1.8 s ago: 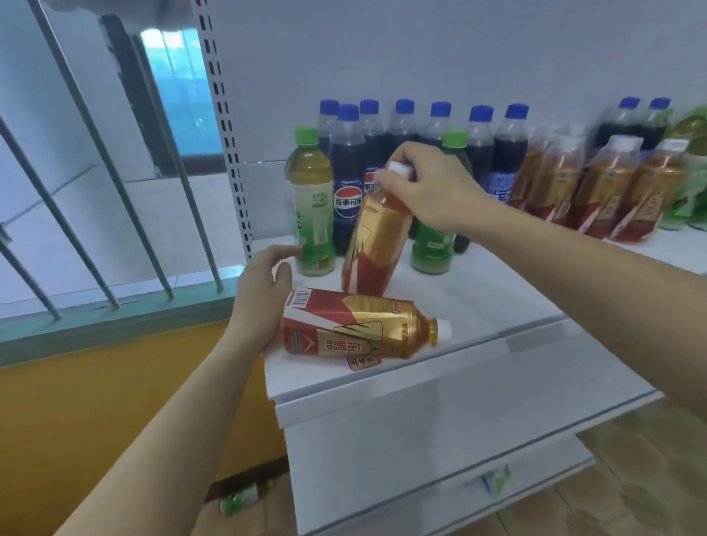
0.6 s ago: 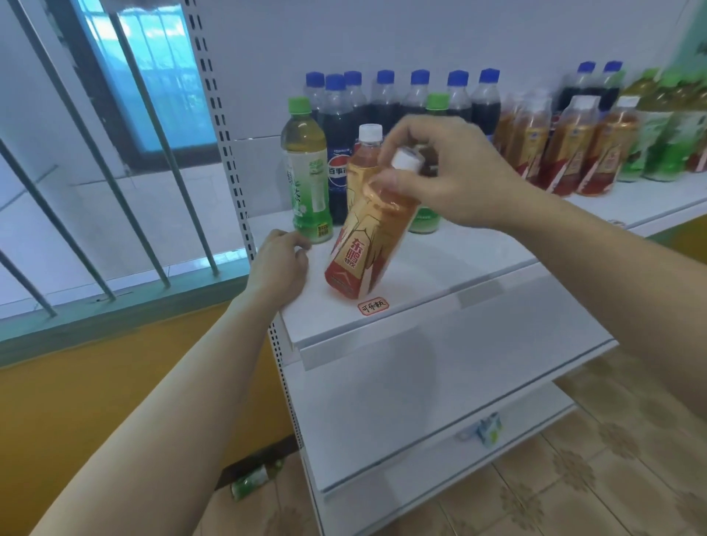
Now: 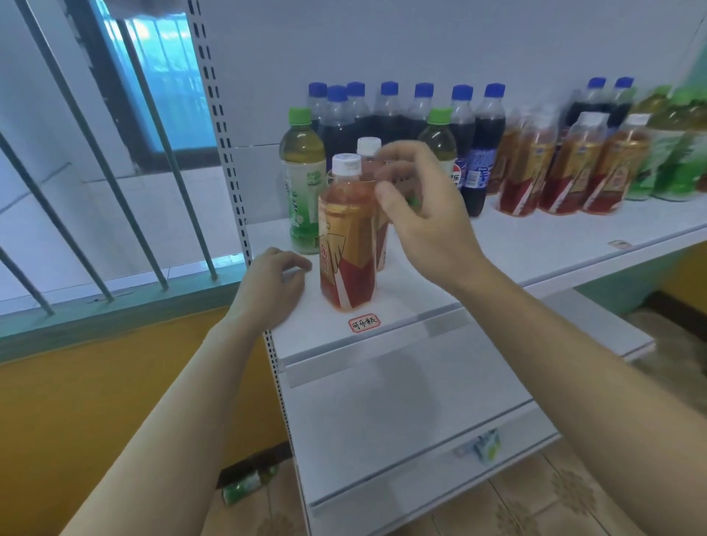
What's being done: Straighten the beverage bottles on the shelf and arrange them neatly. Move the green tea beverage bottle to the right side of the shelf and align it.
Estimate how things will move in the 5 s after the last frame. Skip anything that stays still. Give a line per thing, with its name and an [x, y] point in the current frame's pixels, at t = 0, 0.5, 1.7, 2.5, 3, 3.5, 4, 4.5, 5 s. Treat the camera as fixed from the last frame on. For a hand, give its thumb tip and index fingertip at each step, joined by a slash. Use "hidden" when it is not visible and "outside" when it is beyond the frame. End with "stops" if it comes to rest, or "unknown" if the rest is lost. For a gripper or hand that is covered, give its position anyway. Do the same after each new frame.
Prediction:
green tea bottle: [439, 155] [439, 155] [490, 193] [704, 200] outside [694, 147] [655, 152] [661, 150] [661, 150]
left hand: [302, 269]/[310, 264] [306, 296]/[310, 278] [461, 270]/[416, 219] [655, 212]/[623, 185] [695, 213]/[667, 176] [678, 193]/[640, 186] [656, 195]/[615, 190] [689, 197]/[686, 203] outside
right hand: [378, 181]/[378, 154] [440, 287]/[425, 283] [505, 146]/[511, 134] outside outside [704, 109]/[702, 93] outside outside outside

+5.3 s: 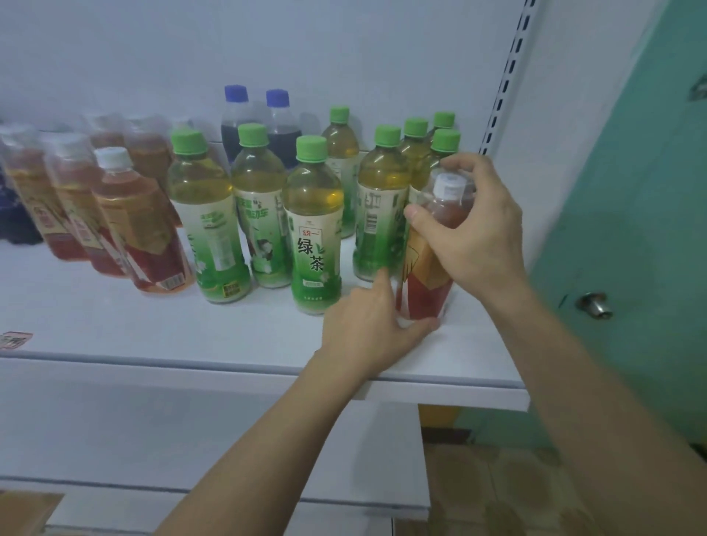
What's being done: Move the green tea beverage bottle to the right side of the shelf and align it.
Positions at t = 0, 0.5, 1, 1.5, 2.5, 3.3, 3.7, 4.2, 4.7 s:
orange drink bottle with clear cup lid: [432, 252] [329, 266] outside outside outside stops
Pepsi bottle: [282, 130] [282, 130] [282, 130] [282, 130] [282, 130] [282, 130] [288, 160] [321, 2] outside
green tea bottle: [315, 227] [315, 227] [315, 227] [315, 227] [321, 226] [334, 208] [338, 212] [333, 220] [333, 220]
left hand: [435, 314]/[385, 280] [298, 338]/[254, 267] [45, 309]/outside [46, 280]/[3, 255] [337, 279]/[296, 227] [350, 259]/[318, 236] [346, 266]/[317, 224] [335, 131]/[277, 89] outside
right hand: [408, 207]/[440, 168] [349, 215]/[390, 184] outside outside [314, 127]/[308, 122] [256, 87]/[260, 76] [242, 111]/[276, 117] outside outside

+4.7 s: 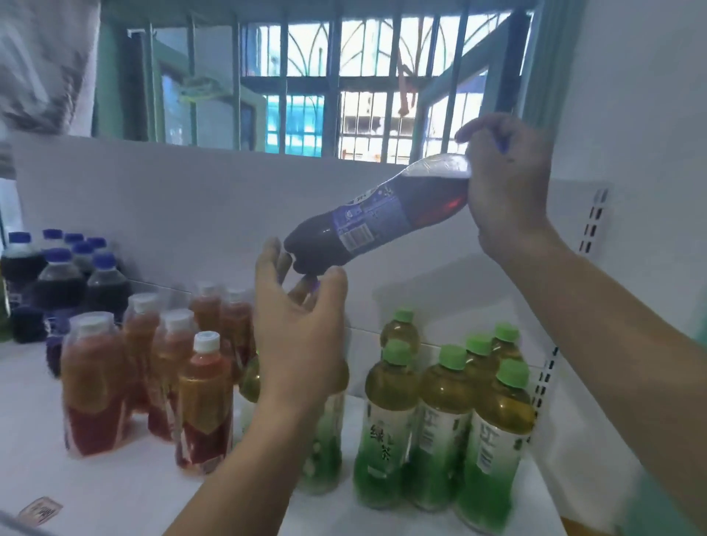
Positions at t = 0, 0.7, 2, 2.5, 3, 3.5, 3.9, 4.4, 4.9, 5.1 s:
Pepsi bottle: [387, 212] outside outside outside stops
Pepsi bottle: [312, 324] [312, 324] [312, 324] [312, 324] [296, 312] [189, 210] outside outside outside outside
left hand: [333, 272]/[283, 229] outside [8, 367]/outside [82, 279]/[101, 271] [225, 335]/[235, 328] [167, 262]/[135, 210] outside outside outside outside
right hand: [476, 144]/[455, 143] outside outside [276, 249]/[282, 244] [302, 257]/[297, 257] [261, 153]/[247, 152] [40, 153]/[39, 153] outside outside outside

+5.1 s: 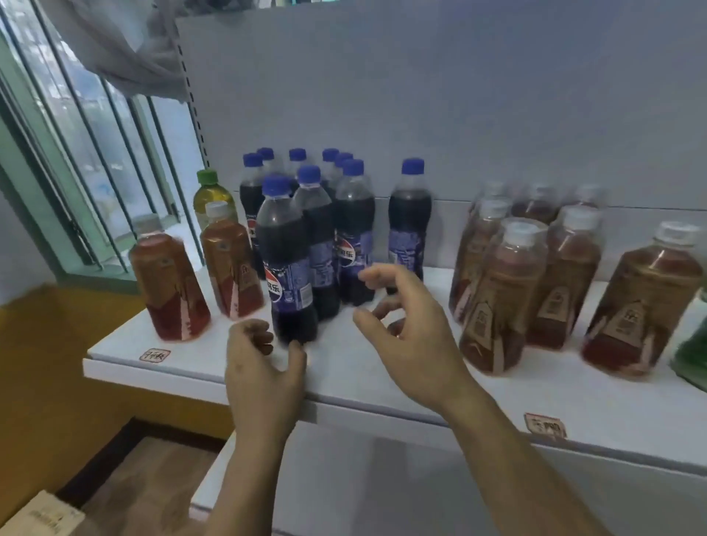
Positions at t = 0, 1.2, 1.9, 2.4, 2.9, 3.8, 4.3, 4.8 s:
left hand: [302, 343]/[270, 325] outside outside outside outside outside outside outside
right hand: [354, 311]/[357, 278] outside outside outside outside outside outside outside

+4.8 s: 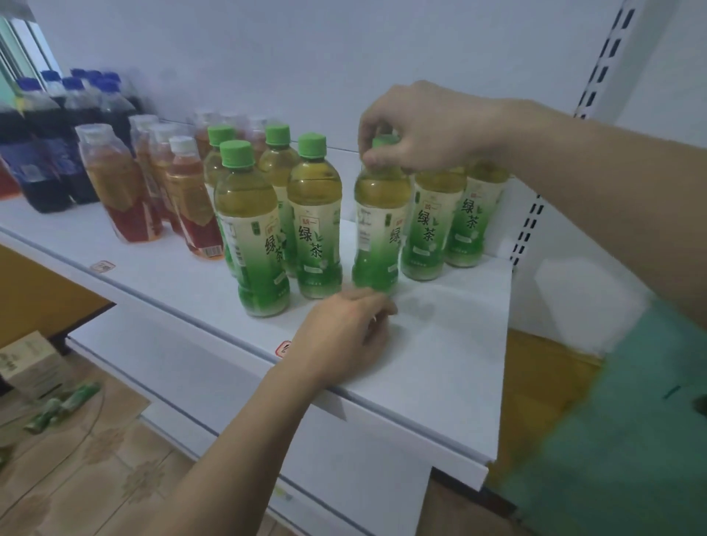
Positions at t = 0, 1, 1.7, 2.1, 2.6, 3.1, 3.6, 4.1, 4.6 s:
green tea bottle: [380, 219] [364, 227] stops
green tea bottle: [380, 161] [388, 183] [374, 173] [405, 163] [405, 163] [377, 168] [369, 168] [359, 184] [359, 184]
green tea bottle: [431, 216] [431, 216] [422, 190] [432, 192] [401, 179] [396, 179] [393, 179] [392, 177] [392, 195]
green tea bottle: [475, 210] [475, 210] [475, 210] [475, 210] [475, 210] [475, 210] [475, 210] [475, 210] [461, 192]
left hand: [382, 313]/[393, 307] [443, 271]/[431, 285] [442, 242]/[401, 217] [436, 239]/[405, 219] [404, 230]/[369, 217] [401, 229]/[373, 212] [400, 227]/[372, 210] [403, 228]/[372, 211] [468, 263]/[443, 264]
right hand: [359, 158]/[364, 158] [365, 130]/[367, 126] [352, 132]/[353, 129] [422, 151]/[407, 150] [394, 144]/[390, 140] [358, 124]/[350, 130] [351, 123]/[354, 117] [434, 121]/[432, 119] [454, 145]/[455, 142]

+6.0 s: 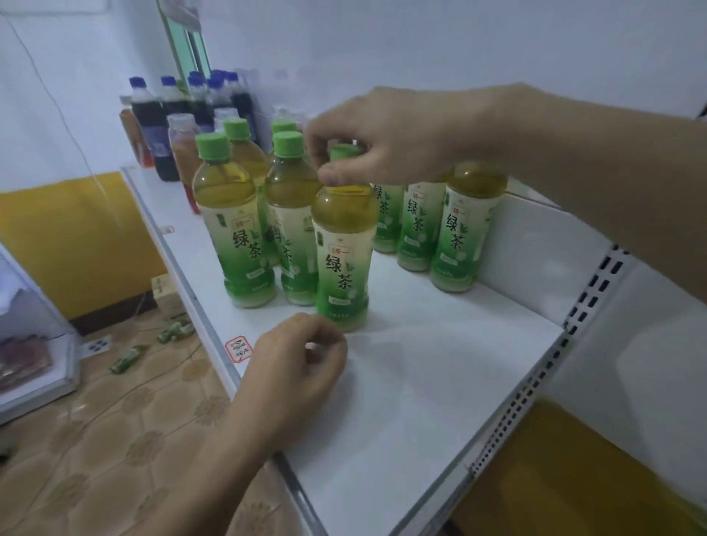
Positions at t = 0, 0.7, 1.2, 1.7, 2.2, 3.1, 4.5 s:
green tea bottle: [293, 219] [293, 219] [293, 219] [296, 213] [368, 206] [385, 214] [329, 188]
green tea bottle: [233, 223] [233, 223] [233, 223] [233, 223] [233, 223] [233, 223] [230, 205]
green tea bottle: [344, 243] [432, 226] [426, 232] [419, 226] stops
left hand: [343, 343]/[344, 338] [418, 286]/[406, 247] [417, 294]/[401, 249] [313, 310]/[308, 266] [362, 251]/[369, 233] [374, 263]/[381, 236] [242, 264]/[227, 208]
right hand: [321, 175]/[324, 172] [419, 155]/[420, 155] [372, 146]/[382, 145] [286, 151]/[291, 150] [372, 146]/[370, 144] [377, 148]/[378, 147] [272, 139]/[275, 133]

